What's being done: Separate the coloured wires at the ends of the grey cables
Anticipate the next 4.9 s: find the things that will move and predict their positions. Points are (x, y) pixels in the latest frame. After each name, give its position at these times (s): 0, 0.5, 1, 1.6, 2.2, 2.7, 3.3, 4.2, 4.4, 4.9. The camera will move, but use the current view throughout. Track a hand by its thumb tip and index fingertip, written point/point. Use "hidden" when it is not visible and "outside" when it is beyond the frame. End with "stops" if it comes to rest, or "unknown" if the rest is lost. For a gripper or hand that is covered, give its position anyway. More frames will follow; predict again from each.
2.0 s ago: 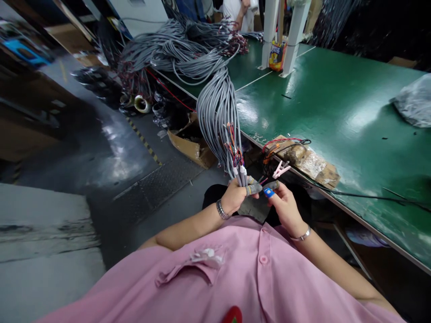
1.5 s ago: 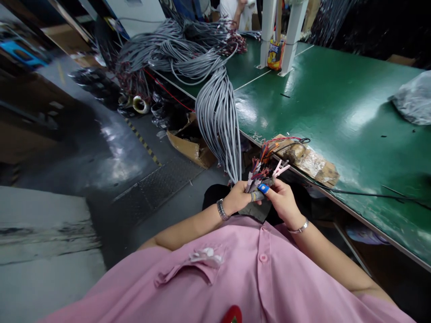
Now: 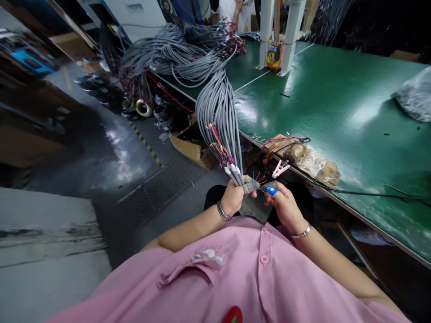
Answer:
bundle of grey cables with coloured wire ends: (235, 172) (242, 176) (238, 176) (238, 176) (237, 175) (245, 178) (241, 162) (254, 165) (248, 166) (247, 163)
left hand: (258, 184)/(256, 190) (262, 189)/(257, 199) (261, 186)/(257, 195) (261, 187)/(257, 194) (261, 186)/(256, 194) (265, 192)/(258, 200) (262, 184)/(260, 188) (272, 189)/(267, 192) (270, 189)/(264, 194) (270, 181)/(267, 189)
right hand: (268, 189)/(266, 191) (263, 185)/(263, 186) (265, 185)/(264, 184) (265, 188)/(265, 187) (268, 187)/(267, 184) (268, 185)/(269, 188) (289, 167)/(275, 173) (294, 164)/(276, 170) (293, 165)/(276, 170) (287, 165)/(277, 170)

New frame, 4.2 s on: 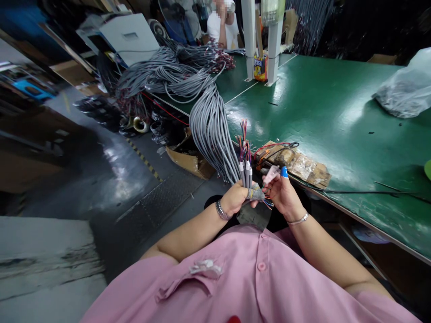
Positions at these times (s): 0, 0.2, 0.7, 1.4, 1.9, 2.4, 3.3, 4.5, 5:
bundle of grey cables with coloured wire ends: (245, 172) (239, 175) (238, 172) (242, 172) (237, 176) (234, 177) (233, 180) (235, 184) (252, 195)
left hand: (264, 195)/(259, 198) (261, 195)/(256, 200) (261, 188)/(259, 195) (263, 187)/(260, 197) (262, 194)/(259, 200) (261, 190)/(259, 198) (260, 192)/(257, 199) (260, 194)/(257, 202) (266, 206)/(263, 207)
right hand: (283, 168)/(268, 176) (282, 169)/(267, 175) (276, 171)/(268, 175) (280, 168)/(269, 174) (285, 168)/(269, 172) (278, 172)/(271, 177) (285, 169)/(269, 173) (274, 180)/(264, 187) (257, 195)/(257, 195)

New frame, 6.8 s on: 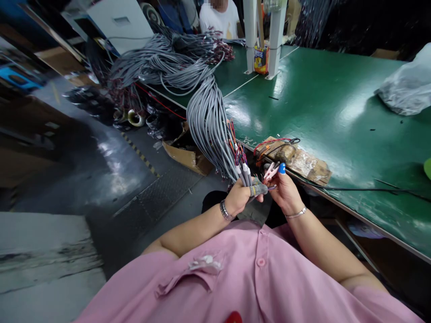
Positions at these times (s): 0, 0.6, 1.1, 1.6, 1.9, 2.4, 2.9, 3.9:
bundle of grey cables with coloured wire ends: (244, 172) (239, 177) (242, 174) (234, 178) (236, 183) (234, 184) (231, 184) (235, 179)
left hand: (267, 185)/(263, 196) (263, 192)/(261, 198) (265, 186)/(260, 198) (261, 189)/(258, 197) (262, 192)/(259, 201) (260, 192)/(259, 200) (256, 188)/(256, 193) (262, 185)/(260, 196)
right hand: (281, 166)/(270, 170) (284, 164)/(269, 170) (279, 165)/(269, 169) (281, 170)/(267, 179) (266, 191)/(267, 194) (262, 190)/(262, 191) (264, 188)/(263, 190) (282, 165)/(269, 169)

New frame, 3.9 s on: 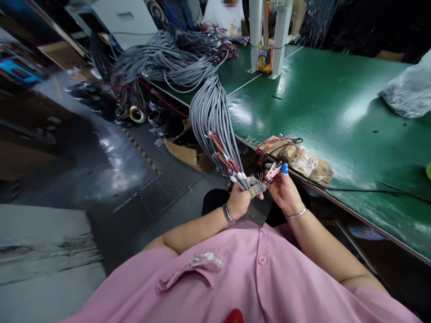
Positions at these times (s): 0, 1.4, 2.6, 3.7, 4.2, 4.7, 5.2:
right hand: (285, 165)/(272, 169) (283, 164)/(274, 168) (288, 167)/(270, 174) (263, 188)/(263, 190) (279, 169)/(272, 176) (282, 164)/(271, 168) (285, 165)/(271, 170)

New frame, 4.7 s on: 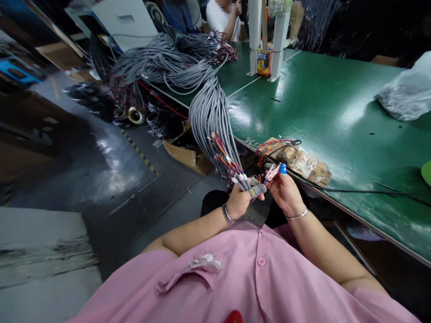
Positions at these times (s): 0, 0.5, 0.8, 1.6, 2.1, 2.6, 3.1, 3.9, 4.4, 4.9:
bundle of grey cables with coloured wire ends: (238, 178) (235, 182) (237, 181) (235, 182) (246, 188) (244, 185) (236, 183) (233, 183) (246, 179) (235, 181)
left hand: (264, 185)/(264, 195) (263, 188)/(262, 195) (264, 185)/(263, 193) (261, 188)/(261, 197) (267, 200)/(264, 204) (264, 196)/(262, 203) (262, 193)/(261, 200) (259, 189)/(257, 198) (268, 186)/(264, 199) (262, 187)/(261, 197)
right hand: (281, 165)/(270, 170) (284, 166)/(270, 171) (285, 166)/(270, 171) (285, 171)/(268, 177) (264, 192)/(262, 192) (264, 191)/(265, 192) (265, 191)/(265, 191) (279, 174)/(269, 180) (279, 167)/(272, 174) (282, 166)/(272, 173)

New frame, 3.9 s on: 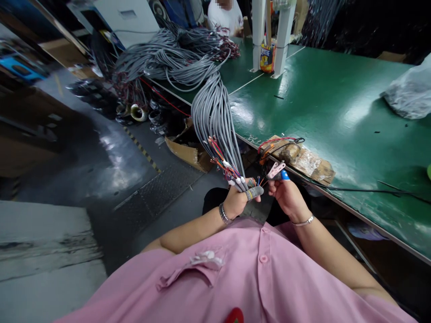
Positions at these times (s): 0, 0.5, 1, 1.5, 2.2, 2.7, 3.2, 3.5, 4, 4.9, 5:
bundle of grey cables with coloured wire ends: (236, 180) (249, 177) (238, 178) (245, 177) (243, 178) (236, 179) (249, 193) (248, 196) (222, 185) (237, 192) (241, 190)
left hand: (262, 187)/(259, 196) (271, 184)/(267, 196) (265, 184)/(264, 194) (268, 183)/(265, 194) (265, 185)/(262, 194) (256, 195)/(259, 187) (256, 211)/(262, 193) (253, 215)/(261, 195) (237, 199)/(242, 192) (254, 202)/(257, 192) (260, 201)/(261, 193)
right hand: (282, 171)/(272, 177) (282, 164)/(274, 171) (285, 163)/(275, 170) (283, 165)/(276, 168) (289, 165)/(275, 171) (277, 185)/(272, 188) (249, 208)/(247, 204) (254, 206)/(251, 201) (244, 198)/(241, 187) (254, 202)/(254, 198) (257, 201)/(258, 197)

